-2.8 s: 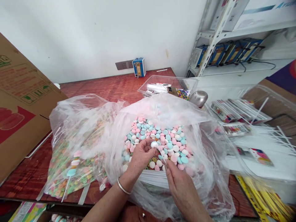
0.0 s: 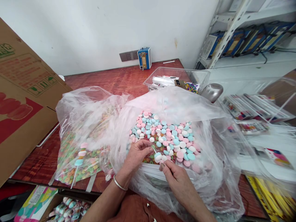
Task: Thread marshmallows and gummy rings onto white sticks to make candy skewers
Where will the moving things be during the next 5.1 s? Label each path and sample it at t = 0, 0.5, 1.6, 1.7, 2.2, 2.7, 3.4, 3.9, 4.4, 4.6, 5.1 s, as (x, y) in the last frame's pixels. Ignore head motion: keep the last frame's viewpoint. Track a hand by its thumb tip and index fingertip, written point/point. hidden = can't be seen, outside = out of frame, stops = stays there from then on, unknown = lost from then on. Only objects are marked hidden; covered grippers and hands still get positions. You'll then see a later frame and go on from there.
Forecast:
white stick: (158, 156) (162, 151) (157, 158) (158, 157) (166, 158) (169, 155) (169, 156) (170, 153) (176, 146) (176, 151) (169, 156)
blue and white marshmallow: (158, 157) (162, 150) (157, 157) (158, 157) (165, 156) (168, 153) (168, 155) (169, 152) (175, 141) (175, 147) (170, 157)
green gummy ring: (154, 147) (160, 145) (154, 152) (155, 153) (163, 152) (167, 149) (167, 151) (168, 148) (175, 137) (173, 144) (167, 153)
pink and blue marshmallow: hidden hidden hidden hidden hidden hidden hidden (153, 133) (167, 147) (161, 139) (161, 138)
left hand: (154, 147)/(151, 145) (145, 143)/(147, 142) (153, 150)/(150, 149) (154, 150)/(151, 150) (160, 149)/(163, 152) (150, 136)/(154, 136) (155, 134)/(155, 133) (154, 135)/(153, 133) (173, 152)/(169, 145) (166, 142)/(162, 138) (165, 142)/(161, 137)
right hand: (162, 163)/(166, 176) (165, 159)/(164, 168) (160, 164)/(162, 175) (161, 163)/(162, 173) (169, 166)/(164, 165) (169, 157)/(168, 166) (170, 159)/(168, 167) (170, 157)/(169, 163) (171, 147)/(167, 146) (174, 154)/(168, 158) (171, 162)/(165, 167)

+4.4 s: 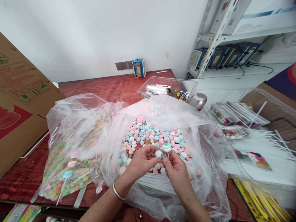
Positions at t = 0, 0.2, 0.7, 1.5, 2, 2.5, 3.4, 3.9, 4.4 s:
white stick: (167, 153) (167, 158) (160, 163) (163, 162) (163, 157) (160, 161) (157, 164) (157, 162) (160, 162)
blue and white marshmallow: (166, 147) (166, 154) (161, 164) (162, 159) (163, 156) (160, 160) (157, 163) (157, 162) (160, 161)
green gummy ring: (166, 144) (165, 150) (159, 160) (160, 155) (161, 152) (158, 157) (155, 160) (155, 158) (157, 158)
pink and blue marshmallow: (159, 154) (153, 146) (153, 145) (158, 151) (158, 146) (154, 151) (151, 155) (152, 153) (154, 152)
left hand: (164, 159)/(161, 152) (158, 148)/(154, 145) (156, 148)/(153, 144) (160, 156)/(161, 150) (132, 148)/(136, 147) (141, 148)/(143, 149) (149, 152)/(147, 151) (141, 150)/(143, 147) (134, 154)/(136, 156)
right hand: (162, 153)/(159, 153) (165, 160)/(160, 166) (163, 169)/(157, 175) (160, 162)/(157, 170) (164, 163)/(166, 173) (161, 166)/(162, 175) (160, 168)/(161, 179) (160, 168)/(160, 176) (161, 167)/(162, 176)

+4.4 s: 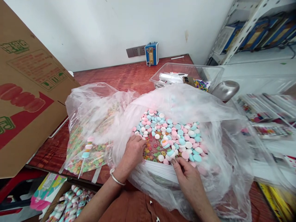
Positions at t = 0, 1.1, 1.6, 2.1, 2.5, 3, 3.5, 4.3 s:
white stick: (172, 154) (171, 157) (167, 159) (162, 161) (161, 160) (165, 162) (173, 154) (181, 155)
blue and white marshmallow: (172, 154) (171, 156) (167, 159) (162, 161) (161, 159) (164, 161) (173, 153) (180, 154)
green gummy ring: (169, 150) (168, 152) (164, 155) (160, 157) (159, 156) (165, 153) (171, 149) (178, 150)
pink and blue marshmallow: (166, 144) (164, 146) (161, 149) (155, 152) (155, 151) (160, 153) (168, 144) (176, 144)
orange gummy ring: (164, 141) (162, 143) (159, 146) (153, 149) (153, 148) (160, 145) (166, 141) (175, 140)
left hand: (145, 144)/(146, 145) (136, 151)/(142, 143) (143, 149)/(146, 150) (152, 146)/(150, 147) (154, 146)/(155, 143) (160, 143)/(162, 150) (149, 136)/(154, 133) (163, 131)/(163, 132)
right hand: (173, 160)/(173, 168) (172, 162)/(172, 170) (169, 163)/(171, 174) (166, 165)/(166, 175) (167, 168)/(161, 165) (167, 168)/(161, 162) (172, 159)/(171, 167) (181, 161)/(178, 166)

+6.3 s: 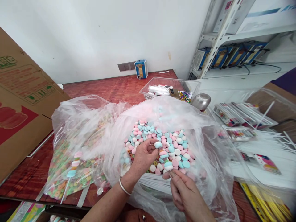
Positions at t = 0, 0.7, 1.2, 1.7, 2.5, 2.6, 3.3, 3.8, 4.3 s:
white stick: (169, 168) (166, 165) (161, 165) (159, 161) (77, 187) (65, 191) (70, 184) stops
blue and white marshmallow: (168, 166) (166, 162) (161, 164) (152, 164) hidden hidden (77, 170) stops
green gummy ring: (166, 162) (164, 158) (159, 160) hidden hidden hidden hidden hidden hidden
pink and blue marshmallow: (164, 155) (163, 151) (157, 154) (152, 157) hidden hidden (81, 162) stops
orange gummy ring: (162, 150) (161, 148) (155, 150) hidden hidden hidden hidden hidden hidden
blue and white marshmallow: (158, 145) (159, 143) (154, 145) (153, 147) (80, 157) (84, 161) (84, 155) stops
white stick: hidden hidden hidden hidden hidden (149, 166) (163, 169) (175, 185) (179, 184)
left hand: (161, 150)/(160, 143) (158, 145)/(158, 142) (152, 140)/(157, 148) (144, 147)/(150, 150) (79, 156)/(78, 150) (87, 157)/(89, 152) (150, 178)/(152, 177) (136, 158)/(140, 159) (147, 150)/(150, 147)
right hand: (170, 171)/(164, 177) (165, 166)/(160, 173) (161, 171)/(157, 171) (152, 170)/(149, 173) (158, 174)/(156, 176) (160, 173)/(157, 174) (167, 172)/(165, 170) (171, 180)/(163, 169) (178, 172)/(177, 158)

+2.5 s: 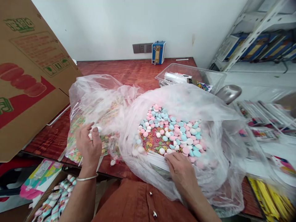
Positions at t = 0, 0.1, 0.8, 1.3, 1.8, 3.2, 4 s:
white stick: (95, 155) (84, 156) (88, 152) stops
blue and white marshmallow: (95, 131) (100, 135) (102, 129) stops
white stick: hidden (160, 149) (176, 153) (190, 168) (192, 168) (182, 150) (175, 149)
left hand: (98, 129)/(96, 124) (106, 130)/(108, 126) (161, 159)/(162, 159) (148, 140)/(151, 142) (158, 136)/(161, 133) (170, 135)/(166, 133) (173, 139)/(169, 134)
right hand: (168, 157)/(166, 159) (171, 157)/(168, 157) (181, 156)/(177, 155) (187, 163)/(178, 153) (194, 158)/(191, 146) (182, 153)/(176, 146) (178, 156)/(171, 147)

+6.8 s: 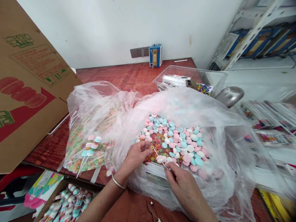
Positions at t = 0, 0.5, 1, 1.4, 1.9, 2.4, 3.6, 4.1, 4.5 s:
white stick: (164, 163) (166, 162) (165, 164) (167, 164) (180, 162) (185, 163) (177, 165) stops
pink and white marshmallow: (161, 159) (164, 157) (162, 159) (164, 158) (178, 157) (183, 158) (174, 160) stops
yellow gummy ring: (153, 147) (158, 146) (158, 151) (162, 152) (176, 151) (182, 152) (172, 154) stops
left hand: (153, 151)/(152, 147) (155, 147)/(152, 144) (157, 149)/(155, 147) (161, 150)/(159, 148) (168, 145)/(169, 144) (168, 143)/(168, 143) (167, 141)/(163, 137) (170, 146)/(165, 139) (169, 147)/(167, 141)
right hand: (167, 168)/(167, 176) (168, 165)/(168, 174) (167, 168)/(166, 177) (171, 169)/(165, 172) (180, 164)/(176, 172) (185, 166)/(182, 172) (177, 167)/(173, 176) (177, 166)/(169, 170) (177, 165)/(170, 168)

